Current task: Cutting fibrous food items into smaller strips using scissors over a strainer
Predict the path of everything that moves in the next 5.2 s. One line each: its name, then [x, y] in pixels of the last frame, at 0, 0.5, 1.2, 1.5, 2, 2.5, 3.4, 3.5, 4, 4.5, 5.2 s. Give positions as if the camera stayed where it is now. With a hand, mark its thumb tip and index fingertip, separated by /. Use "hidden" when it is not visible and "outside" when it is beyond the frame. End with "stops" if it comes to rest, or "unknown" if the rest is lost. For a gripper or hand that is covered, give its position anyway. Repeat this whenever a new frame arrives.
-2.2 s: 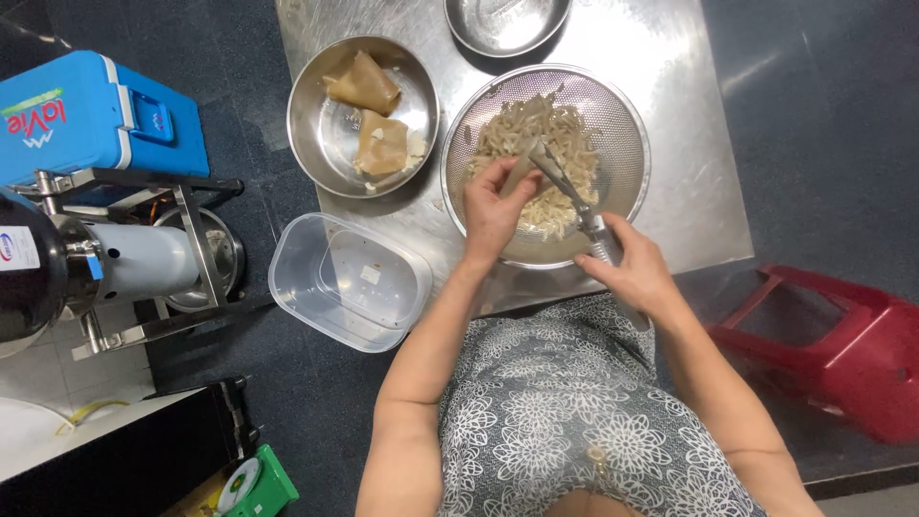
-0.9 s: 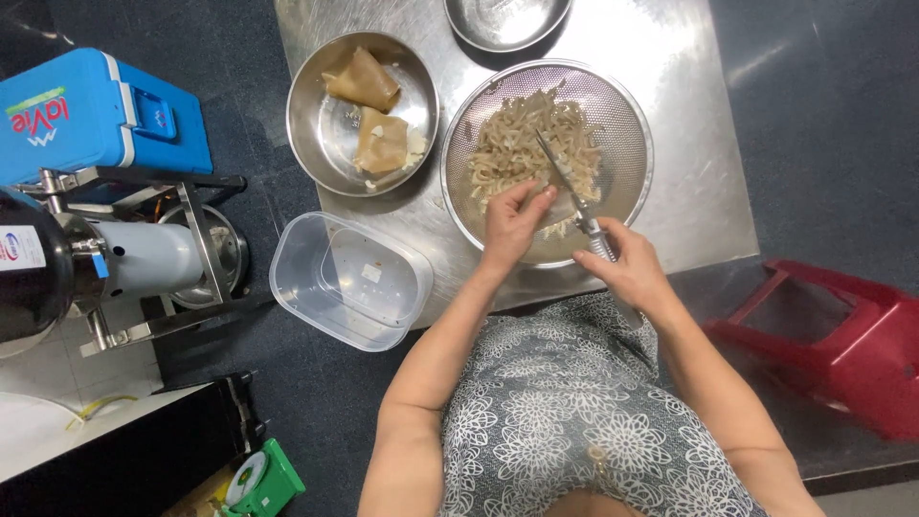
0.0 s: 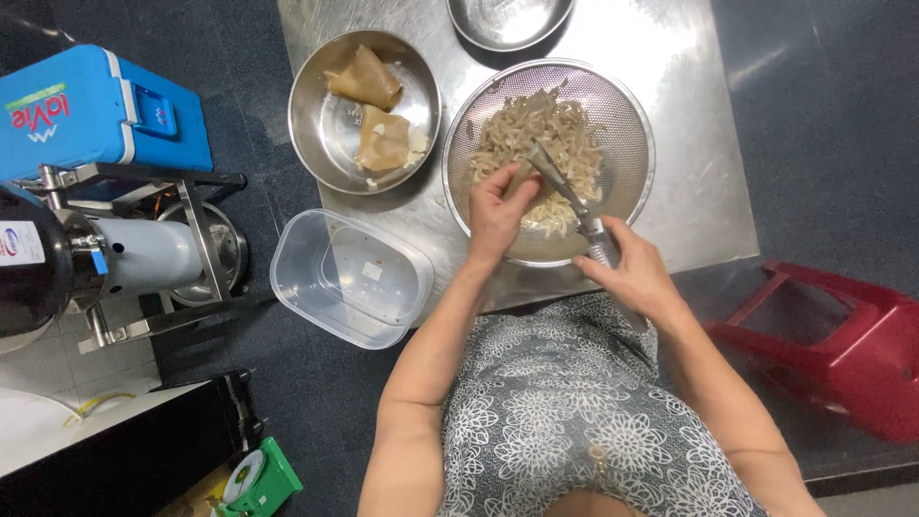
metal kitchen scissors: [586, 218] [586, 222] [585, 224] [589, 225] [585, 223] [585, 226] stops
translucent tan piece of pork skin: [523, 171] [525, 174] [538, 193] [511, 169] [522, 175] [520, 174] [525, 175] [526, 173] [505, 166] stops
left hand: [552, 182]/[550, 169] [550, 179]/[552, 170] [551, 190]/[552, 186] [531, 173]/[529, 163] [552, 185]/[550, 173] [545, 183]/[545, 171] [531, 179]/[537, 173] [531, 179]/[537, 173] [527, 169]/[516, 150] [527, 173]/[519, 157] [517, 169]/[516, 160]
right hand: [569, 268]/[586, 225] [573, 262]/[584, 228] [571, 256]/[579, 230] [574, 271]/[591, 236] [569, 265]/[584, 227] [572, 265]/[584, 231] [566, 264]/[577, 234] [567, 259]/[576, 235] [566, 278]/[582, 244] [566, 266]/[580, 232] [565, 272]/[576, 236]

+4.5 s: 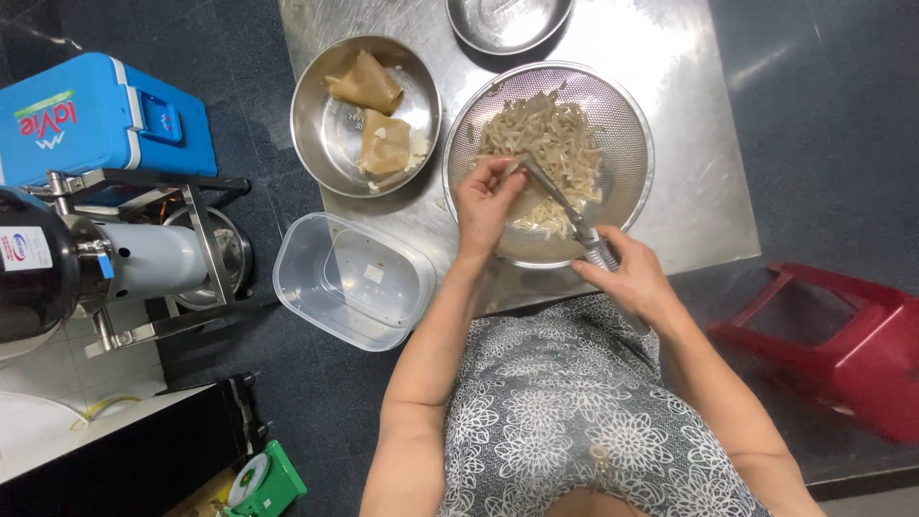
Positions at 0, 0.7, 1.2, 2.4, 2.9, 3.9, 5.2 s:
translucent tan piece of pork skin: [513, 167] [509, 168] [512, 170] [496, 150] [509, 159] [528, 173] [529, 177]
left hand: [527, 174]/[518, 158] [517, 171]/[515, 161] [529, 172]/[527, 165] [506, 160]/[497, 143] [514, 156]/[492, 137] [525, 176]/[522, 179] [533, 187]/[530, 189]
right hand: [566, 267]/[580, 232] [565, 272]/[576, 236] [562, 268]/[570, 236] [571, 277]/[587, 247] [559, 286]/[581, 253] [561, 268]/[572, 239] [565, 266]/[567, 249]

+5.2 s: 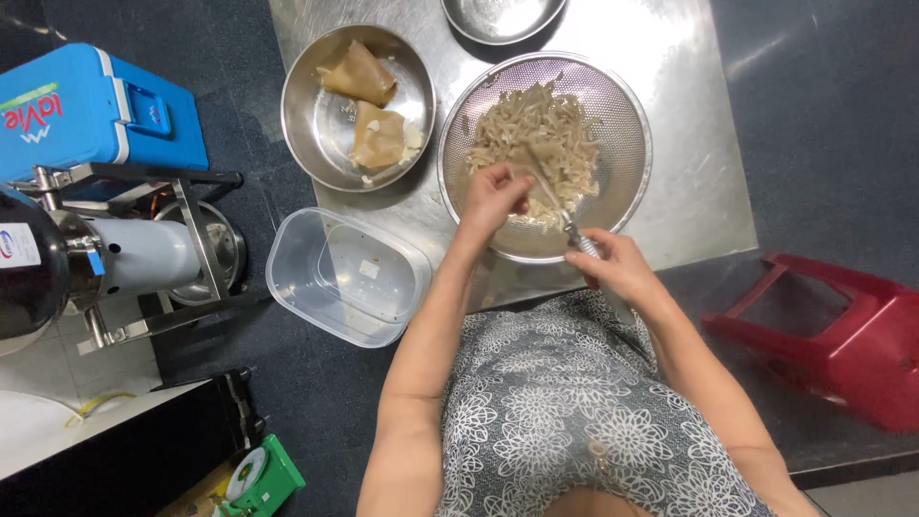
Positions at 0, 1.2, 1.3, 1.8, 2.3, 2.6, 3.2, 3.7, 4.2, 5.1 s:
metal kitchen scissors: [572, 230] [578, 223] [578, 224] [557, 217] [448, 196] [418, 191] [394, 183] [416, 156] [569, 205] [614, 234]
translucent tan piece of pork skin: [527, 171] [534, 192] [533, 192] [475, 191] [388, 177] [357, 187] [344, 183] [351, 193] [511, 178] [573, 201]
left hand: [531, 181]/[527, 183] [532, 192]/[534, 182] [529, 193]/[531, 183] [493, 190]/[491, 180] [389, 185]/[391, 188] [358, 183]/[362, 189] [343, 185]/[347, 186] [351, 188]/[351, 187] [508, 173]/[509, 170] [574, 194]/[582, 195]
right hand: [564, 261]/[566, 244] [562, 269]/[579, 232] [562, 271]/[580, 234] [552, 263]/[574, 216] [451, 240]/[467, 195] [420, 232]/[436, 189] [390, 217]/[406, 184] [403, 157]/[418, 168] [567, 250]/[575, 206] [605, 264]/[608, 237]

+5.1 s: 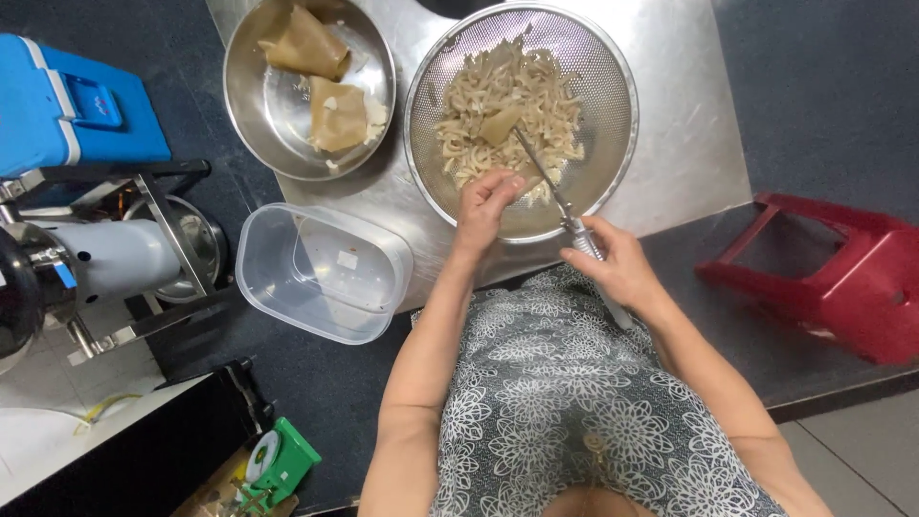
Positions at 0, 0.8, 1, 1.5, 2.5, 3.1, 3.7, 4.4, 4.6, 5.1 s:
metal kitchen scissors: [569, 218] [570, 230] [569, 232] [584, 230] [561, 235] stops
translucent tan piece of pork skin: [523, 184] [520, 183] [516, 186] [495, 178] [506, 182] [516, 186] [509, 179] [516, 178] [516, 183] [506, 176]
left hand: [523, 176]/[533, 177] [517, 186]/[521, 178] [511, 189]/[518, 183] [499, 176]/[509, 172] [502, 184]/[512, 179] [519, 187]/[524, 176] [509, 179]/[518, 170] [514, 182]/[524, 172] [513, 184]/[524, 179] [503, 182]/[513, 173]
right hand: [558, 252]/[563, 221] [556, 270]/[564, 234] [560, 269]/[565, 237] [566, 270]/[575, 238] [549, 277]/[555, 243] [549, 267]/[559, 234] [549, 264]/[560, 233] [550, 275]/[559, 237] [550, 270]/[559, 235] [546, 277]/[558, 239]

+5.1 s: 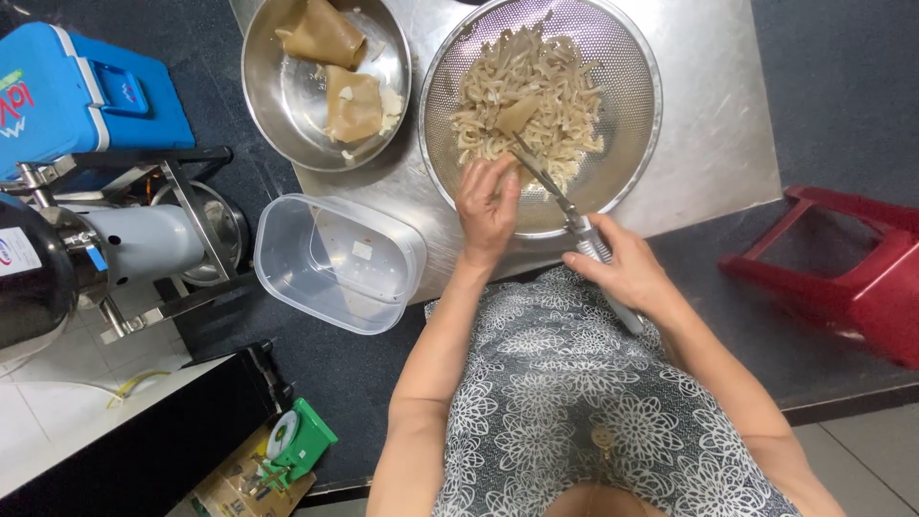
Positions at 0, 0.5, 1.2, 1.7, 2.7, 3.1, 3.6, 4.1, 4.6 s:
translucent tan piece of pork skin: [514, 164] [520, 168] [524, 167] [517, 164] [544, 175] [536, 171] [523, 161] [522, 162] [533, 170]
left hand: [512, 170]/[521, 160] [520, 170]/[536, 165] [524, 168]/[531, 158] [520, 168]/[526, 159] [547, 177]/[558, 174] [536, 174]/[548, 167] [527, 166]/[536, 156] [529, 169]/[538, 164] [537, 172]/[549, 168]
right hand: [559, 265]/[571, 225] [558, 256]/[567, 223] [562, 252]/[571, 224] [560, 264]/[575, 227] [563, 246]/[573, 222] stops

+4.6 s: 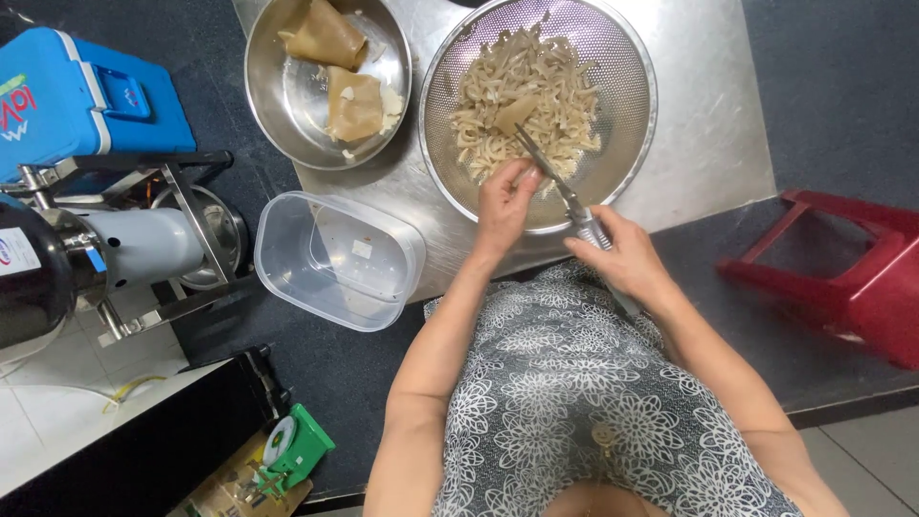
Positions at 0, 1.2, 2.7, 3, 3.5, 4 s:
translucent tan piece of pork skin: [533, 169] [519, 159] [517, 150] [519, 151] [536, 164] [519, 159]

